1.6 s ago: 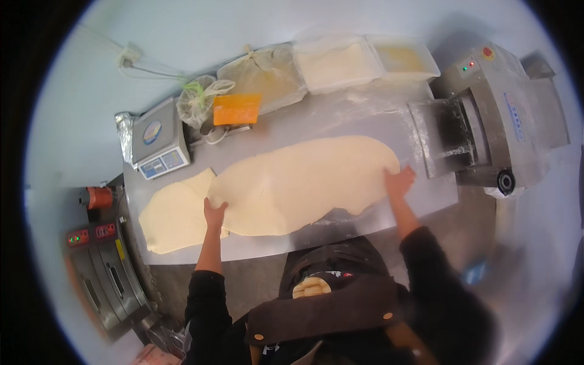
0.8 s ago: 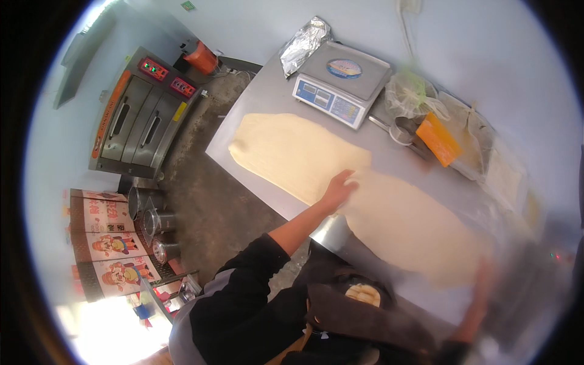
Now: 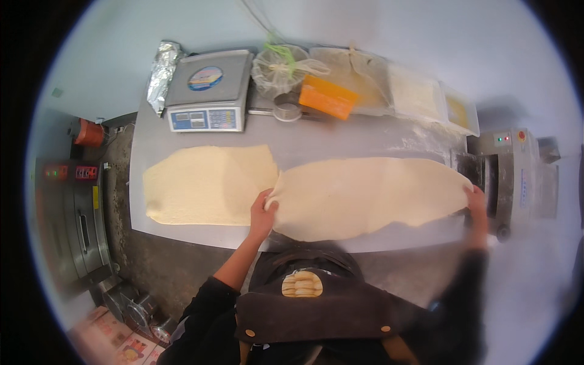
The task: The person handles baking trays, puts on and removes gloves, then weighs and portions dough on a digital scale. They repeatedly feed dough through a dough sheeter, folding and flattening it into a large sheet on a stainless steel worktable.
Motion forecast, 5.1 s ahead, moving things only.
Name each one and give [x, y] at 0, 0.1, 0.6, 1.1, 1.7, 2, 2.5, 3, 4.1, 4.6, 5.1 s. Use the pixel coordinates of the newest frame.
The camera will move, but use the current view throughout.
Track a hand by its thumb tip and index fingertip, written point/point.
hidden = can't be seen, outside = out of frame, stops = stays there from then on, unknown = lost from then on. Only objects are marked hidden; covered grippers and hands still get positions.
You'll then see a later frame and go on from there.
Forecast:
long oval dough sheet: [370, 196] [360, 197] [380, 189] [380, 189] [380, 189] [380, 189] [351, 191] [364, 191] [364, 188] [357, 189] [352, 191]
shorter rectangular dough sheet: [210, 185] [210, 185] [209, 190] [190, 190] [358, 196] [360, 193] [357, 195] [367, 193] hidden hidden hidden
left hand: [276, 205]/[271, 189] [277, 207]/[271, 195] [193, 211]/[174, 214] [152, 201]/[152, 196] [267, 214]/[265, 207] [286, 209]/[282, 205] [273, 204]/[261, 207] [319, 213]/[302, 196] [374, 209]/[365, 186] [380, 192]/[381, 189] [393, 191]/[382, 183]
right hand: [462, 187]/[462, 185] [454, 191]/[459, 187] [284, 173]/[291, 161] [235, 181]/[235, 176] [426, 175]/[422, 172] [412, 190]/[421, 184] [405, 197]/[415, 184] [324, 198]/[324, 181] [408, 185]/[409, 175] [390, 177]/[393, 167] [395, 193]/[393, 181]

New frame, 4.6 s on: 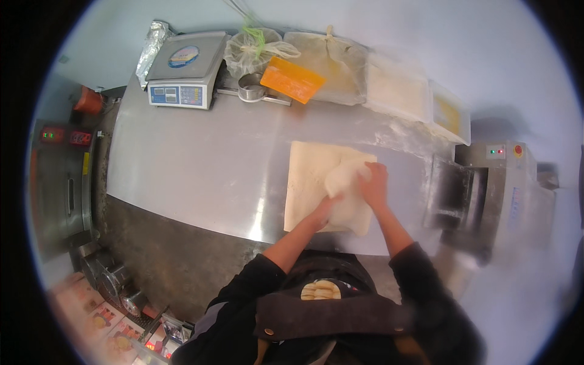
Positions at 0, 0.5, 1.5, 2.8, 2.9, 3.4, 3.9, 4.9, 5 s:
long oval dough sheet: [328, 185] [323, 187] [327, 192] [322, 187] [320, 186] [316, 174] [316, 173] [305, 183] [306, 184]
left hand: [343, 189]/[348, 187] [361, 191]/[350, 181] [304, 196]/[286, 185] [319, 153]/[307, 130] [315, 156]/[300, 136] [309, 185]/[288, 168] [311, 210]/[293, 191] [327, 173]/[309, 144] [317, 163]/[297, 138]
right hand: [357, 175]/[363, 165] [363, 193]/[364, 181] [301, 164]/[309, 138] [332, 161]/[339, 139] [328, 161]/[335, 139] [314, 182]/[323, 159] [325, 211]/[333, 189] [330, 164]/[341, 141] [330, 158]/[341, 135]

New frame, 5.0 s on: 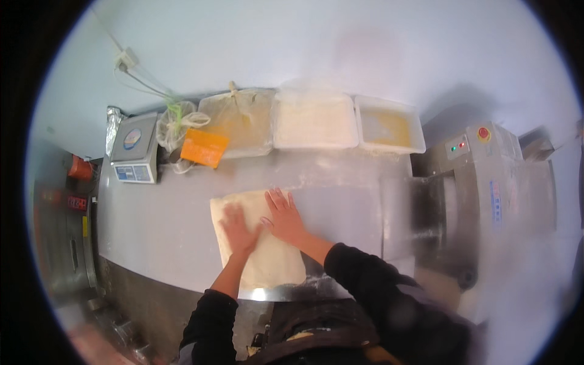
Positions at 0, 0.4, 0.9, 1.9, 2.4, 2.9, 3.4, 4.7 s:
long oval dough sheet: [260, 239] [258, 239] [256, 238] [561, 193] [529, 201] [522, 198] [501, 197] [376, 217]
left hand: [258, 221]/[234, 200] [238, 208]/[210, 197] [227, 228]/[222, 217] [561, 159]/[560, 147] [486, 122]/[488, 119] [429, 206]/[429, 210] [418, 212]/[412, 210] [288, 245]/[283, 243]
right hand: [265, 215]/[271, 190] [270, 207]/[289, 190] [265, 221]/[273, 202] [571, 213]/[571, 211] [538, 199]/[546, 195] [528, 198]/[532, 190] [539, 206]/[540, 200] [395, 252]/[391, 245]

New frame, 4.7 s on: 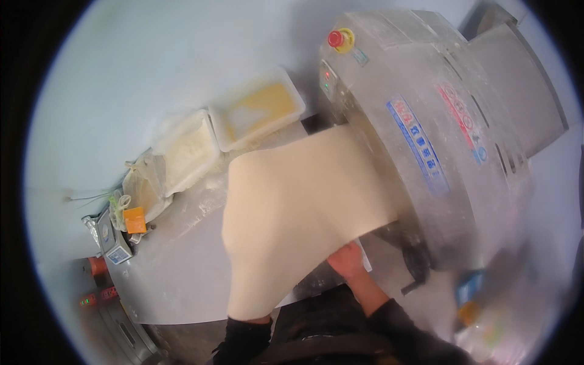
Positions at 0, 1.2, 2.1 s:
long oval dough sheet: [301, 205] [230, 252] [180, 275]
left hand: [227, 266]/[228, 264] [161, 269]/[157, 264] [157, 276]/[147, 268]
right hand: [335, 238]/[330, 229] [303, 229]/[305, 219] [177, 290]/[180, 285]

